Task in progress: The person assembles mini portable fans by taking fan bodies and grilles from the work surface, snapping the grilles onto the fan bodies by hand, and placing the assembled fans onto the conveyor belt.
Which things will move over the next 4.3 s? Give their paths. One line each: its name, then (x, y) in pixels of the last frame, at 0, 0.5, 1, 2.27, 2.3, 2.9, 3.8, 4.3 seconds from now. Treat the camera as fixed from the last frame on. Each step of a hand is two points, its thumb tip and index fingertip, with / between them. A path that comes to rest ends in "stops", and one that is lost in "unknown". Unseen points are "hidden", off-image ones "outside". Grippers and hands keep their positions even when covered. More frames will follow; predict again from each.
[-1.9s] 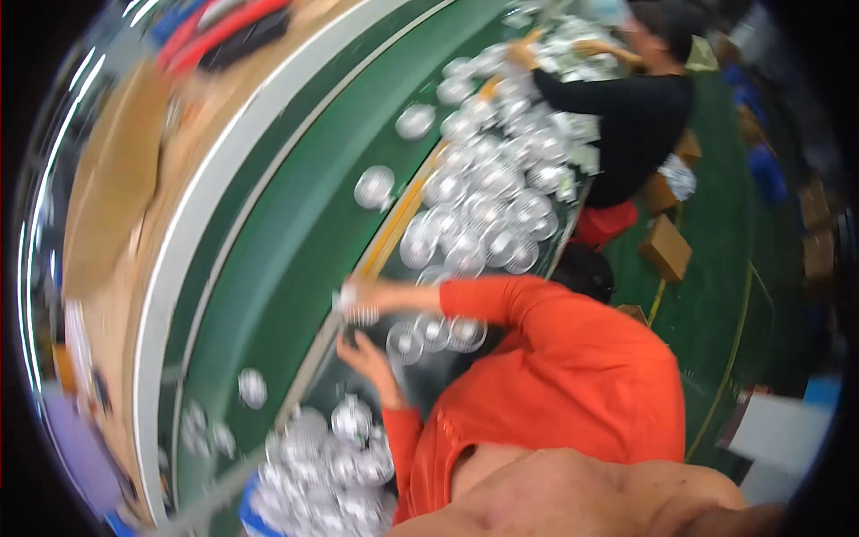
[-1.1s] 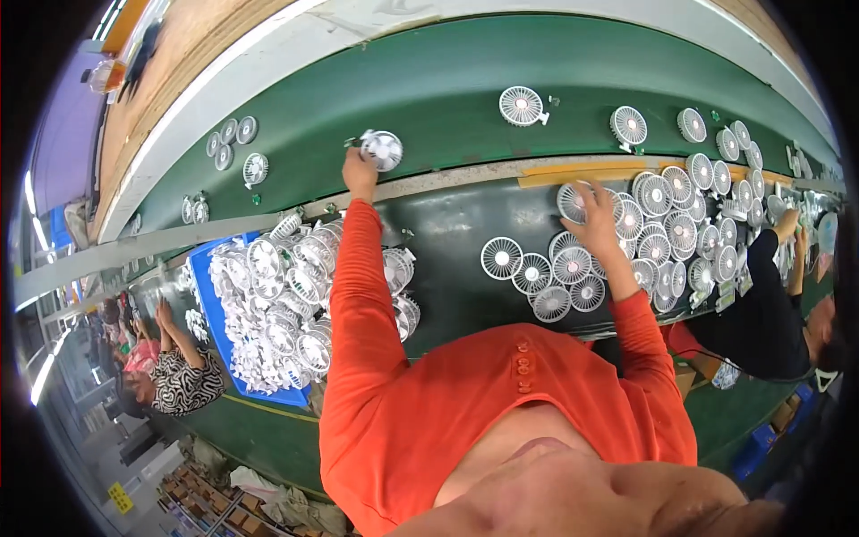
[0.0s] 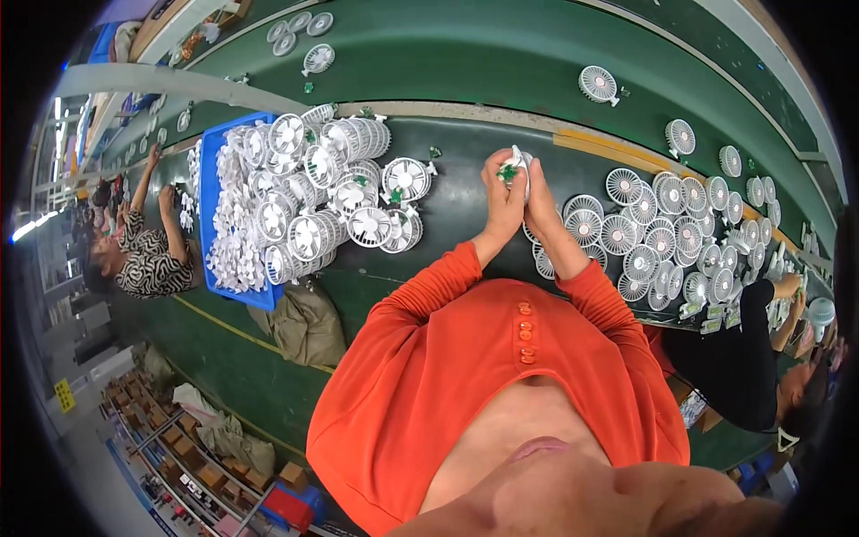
white fan body: (517, 175) (500, 164) (490, 178) (496, 169) (492, 170) (528, 153) (510, 179) (510, 179)
round white fan grille: (526, 177) (518, 157) (511, 168) (512, 164) (510, 164) hidden hidden hidden
left hand: (516, 172)/(505, 154) (510, 169)/(495, 153) (491, 161)/(490, 155) (498, 169)/(493, 159) (500, 170)/(492, 159) (332, 247)/(318, 239) (292, 226)/(282, 217) (292, 248)/(279, 243)
right hand: (533, 162)/(508, 162) (522, 167)/(509, 152) (500, 184)/(502, 150) (516, 174)/(502, 151) (519, 171)/(501, 150) (529, 130)/(537, 106) (334, 228)/(307, 200) (340, 227)/(313, 205)

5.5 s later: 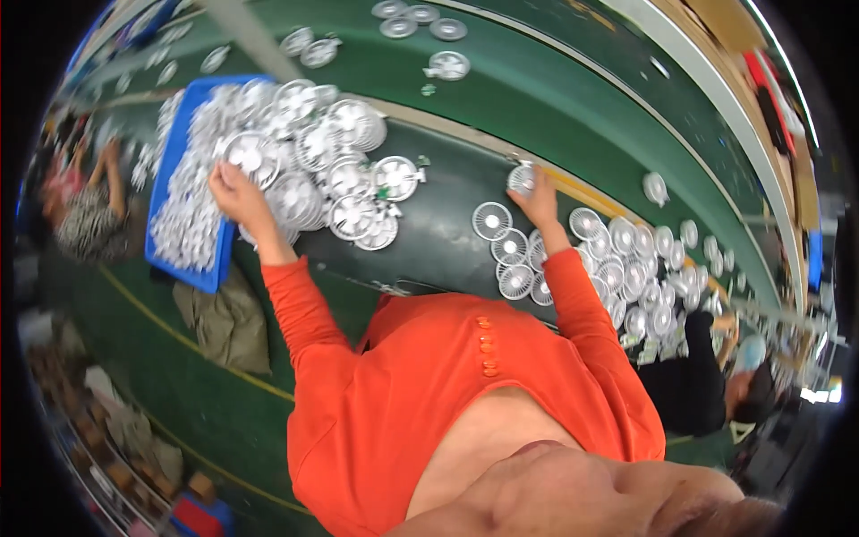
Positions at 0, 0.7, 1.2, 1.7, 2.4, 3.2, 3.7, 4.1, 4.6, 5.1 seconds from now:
white fan body: (522, 180) (638, 157) stops
white fan body: (250, 158) (456, 175) (485, 131) (461, 112) (516, 144) (613, 131) stops
round white fan grille: (448, 30) (448, 30) (462, 54) (476, 80) (506, 159) hidden hidden hidden hidden hidden
white fan body: (448, 64) (448, 64) (448, 64) (448, 64) (448, 64) (487, 113) (486, 113) (493, 128) (501, 148) (503, 138)
round white fan grille: hidden (448, 7) (448, 7) (448, 7) (448, 7) (448, 7) (485, 53) (514, 96) (515, 140) (516, 133)
left hand: (224, 164)/(221, 164) (416, 177)/(432, 170) (444, 159)/(465, 155) (447, 132)/(468, 128) (477, 154)/(489, 153) (471, 118)/(463, 107) (473, 127)/(468, 121) (462, 127)/(471, 128) (470, 147)/(485, 143) (494, 142)/(483, 125)
right hand: (509, 192)/(533, 167) (507, 124)/(512, 109) (472, 63)/(477, 49) (512, 88)/(516, 85) (496, 177)/(505, 150) (535, 95)/(542, 79) (506, 70)/(513, 65) (508, 121)/(511, 112) (492, 171)/(500, 135) (497, 143)/(488, 136)

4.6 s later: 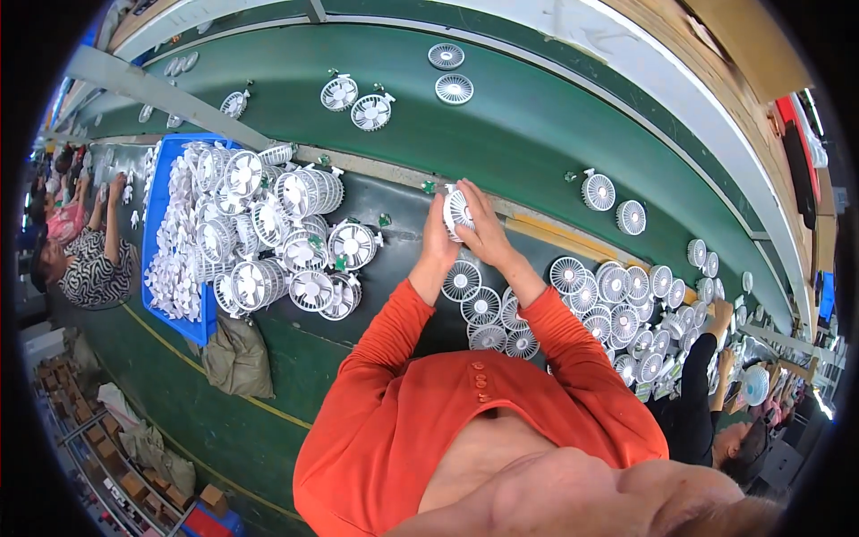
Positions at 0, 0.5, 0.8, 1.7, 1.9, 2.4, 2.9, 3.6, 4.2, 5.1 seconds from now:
white fan body: (454, 211) (457, 196) (535, 173) (626, 224) stops
white fan body: (370, 111) (370, 111) (386, 109) (458, 153) (478, 181) (485, 201) (528, 156) (637, 224) stops
round white fan grille: (454, 89) (454, 89) (454, 89) (482, 153) (482, 185) (483, 201) hidden hidden hidden hidden
white fan body: (338, 93) (338, 93) (338, 93) (338, 93) (338, 93) (338, 93) (338, 93) (456, 130) (455, 256) (494, 218)
round white fan grille: (446, 56) (446, 56) (446, 56) (446, 56) (446, 56) (446, 56) (446, 56) (452, 148) (457, 261) hidden
left hand: (432, 197)/(450, 190) (455, 194)/(444, 173) (399, 135)/(382, 118) (443, 162)/(444, 157) (454, 185)/(463, 182) (451, 198)/(450, 190) (447, 146)/(436, 129) (422, 134)/(414, 129) (443, 218)/(457, 220) (382, 223)/(380, 209)
right hand: (453, 228)/(461, 185) (461, 191)/(455, 180) (511, 158)/(530, 131) (483, 161)/(489, 156) (474, 191)/(482, 163) (462, 212)/(461, 193) (515, 170)/(531, 150) (503, 134)/(516, 127) (467, 243)/(466, 217) (492, 207)/(506, 184)

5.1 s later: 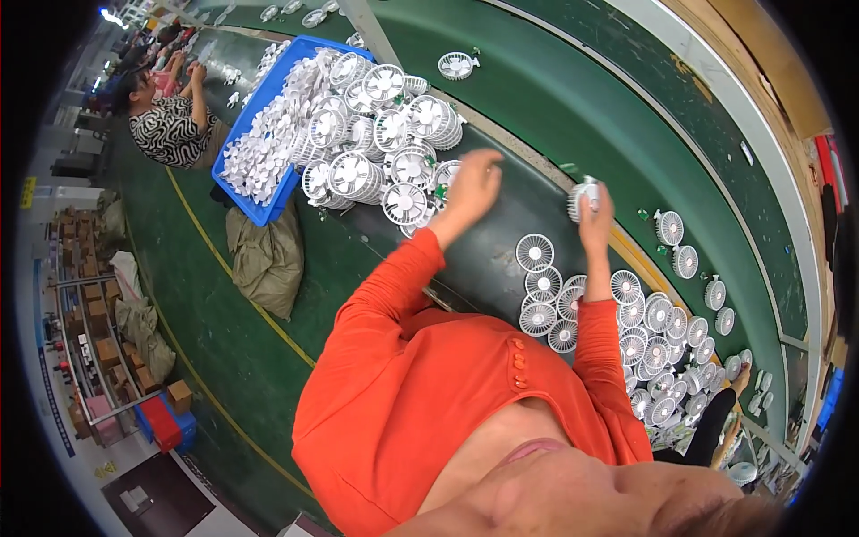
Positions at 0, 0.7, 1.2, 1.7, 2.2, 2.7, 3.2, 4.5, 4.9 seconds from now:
white fan body: (584, 201) (647, 228) (647, 228) (647, 228) (647, 228) (647, 228) (647, 228) hidden hidden
white fan body: (393, 129) (389, 119) (512, 197) (526, 213) (538, 192) (658, 206) stops
round white fan grille: (534, 252) (539, 241) (532, 208) (525, 218) (539, 200) hidden hidden hidden hidden
white fan body: (456, 64) (456, 64) (456, 64) (456, 64) (456, 64) (514, 93) (541, 133) (553, 236) (521, 224)
round white fan grille: hidden hidden hidden hidden hidden (540, 284) (531, 266) (538, 232) (526, 216)
left hand: (488, 172)/(490, 161) (383, 101)/(381, 96) (500, 178)/(507, 180) (509, 191)/(529, 200) (527, 194)/(527, 183) (505, 95)/(503, 76) (522, 122)/(518, 117) (521, 220)/(526, 207) (512, 218)/(513, 203)
right hand: (579, 200)/(596, 186) (525, 254)/(544, 227) (533, 208)/(535, 200) (516, 226)/(536, 195) (534, 206)/(539, 192) (557, 262)/(574, 245) (535, 262)/(543, 261) (531, 238)/(543, 219) (525, 222)/(520, 207)

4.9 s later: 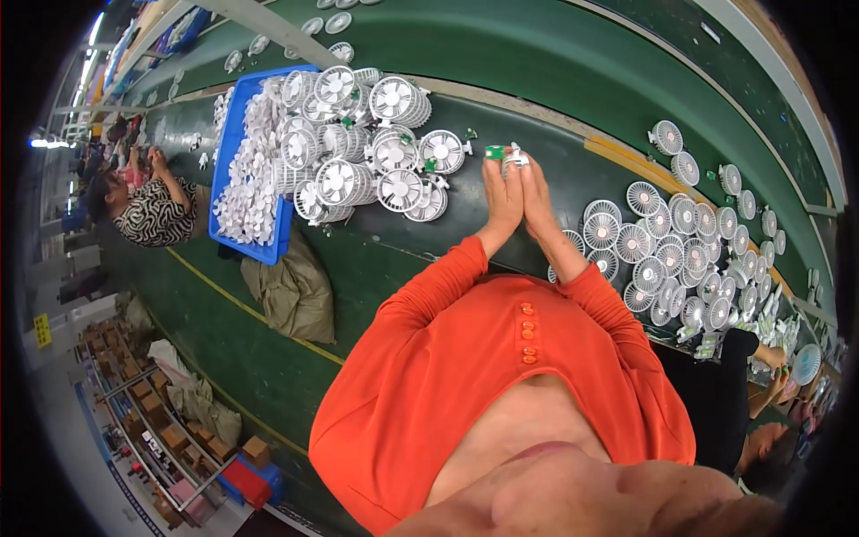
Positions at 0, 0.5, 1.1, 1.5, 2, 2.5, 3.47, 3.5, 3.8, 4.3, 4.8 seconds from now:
white fan body: (514, 160) (584, 120) (687, 124) (687, 124) (687, 124) (687, 124) hidden hidden hidden hidden hidden
white fan body: (392, 98) (392, 98) (393, 72) (506, 148) (507, 173) (507, 163) (645, 151) stops
round white fan grille: hidden hidden (600, 227) (542, 164) (514, 177) (514, 167) hidden hidden hidden hidden hidden
white fan body: hidden hidden hidden hidden hidden hidden (378, 78) (376, 77) (474, 146) (408, 162) (427, 213)
round white fan grille: hidden hidden hidden hidden hidden hidden (629, 191) (625, 187) (488, 194) (484, 201) (522, 186)
left hand: (511, 166)/(506, 152) (429, 97)/(440, 73) (373, 72)/(369, 61) (497, 161)/(499, 144) (491, 153)/(511, 153) (500, 151)/(501, 144) (360, 79)/(359, 69) (355, 82)/(354, 70) (473, 154)/(469, 132) (420, 182)/(408, 149) (436, 194)/(455, 182)
right hand: (525, 166)/(515, 153) (578, 156)/(602, 134) (595, 217)/(606, 208) (549, 163)/(553, 140) (499, 198)/(517, 151) (509, 160)/(514, 142) (616, 193)/(629, 178) (613, 189)/(626, 174) (540, 175)/(543, 156) (484, 218)/(485, 185) (522, 187)/(520, 184)

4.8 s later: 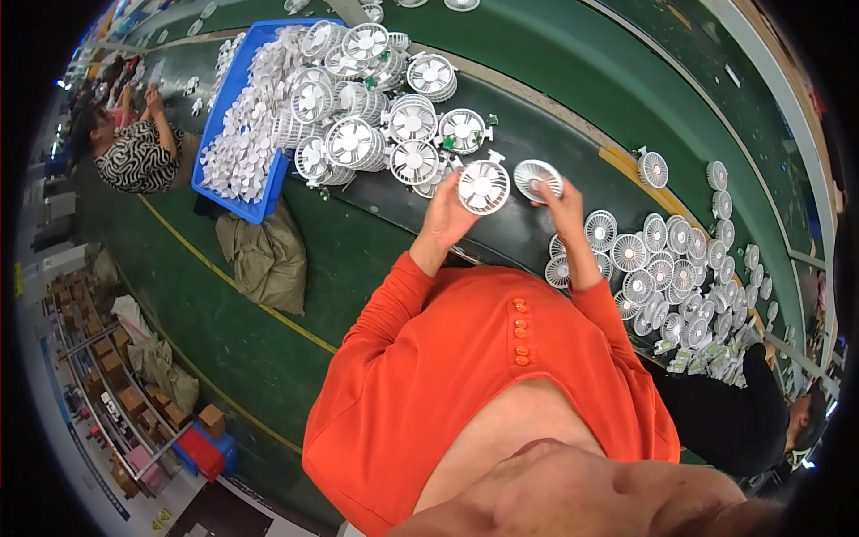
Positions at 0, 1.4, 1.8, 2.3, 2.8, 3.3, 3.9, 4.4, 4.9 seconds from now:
white fan body: (483, 187) (600, 158) (685, 182) stops
round white fan grille: (538, 180) (581, 155) hidden hidden hidden hidden hidden hidden hidden
white fan body: (415, 162) (415, 162) (409, 161) (475, 161) (553, 202) (525, 207) (536, 192) (540, 184) (587, 144)
round white fan grille: hidden hidden (591, 232) (593, 226) (558, 199) (527, 207) (536, 195) (539, 183) (589, 145)
left hand: (453, 172)/(474, 164) (480, 170)/(483, 144) (405, 147)/(409, 134) (453, 154)/(445, 145) (531, 182)/(553, 186) (505, 186)/(518, 183) (519, 180)/(518, 165) (546, 195)/(537, 169) (557, 142)/(555, 114)
right hand: (538, 182)/(535, 178) (587, 145)/(580, 135) (630, 168)/(648, 162) (586, 233)/(601, 206) (547, 215)/(565, 203) (522, 220)/(535, 187) (532, 209)/(550, 175) (554, 182)/(525, 175) (587, 129)/(587, 125)

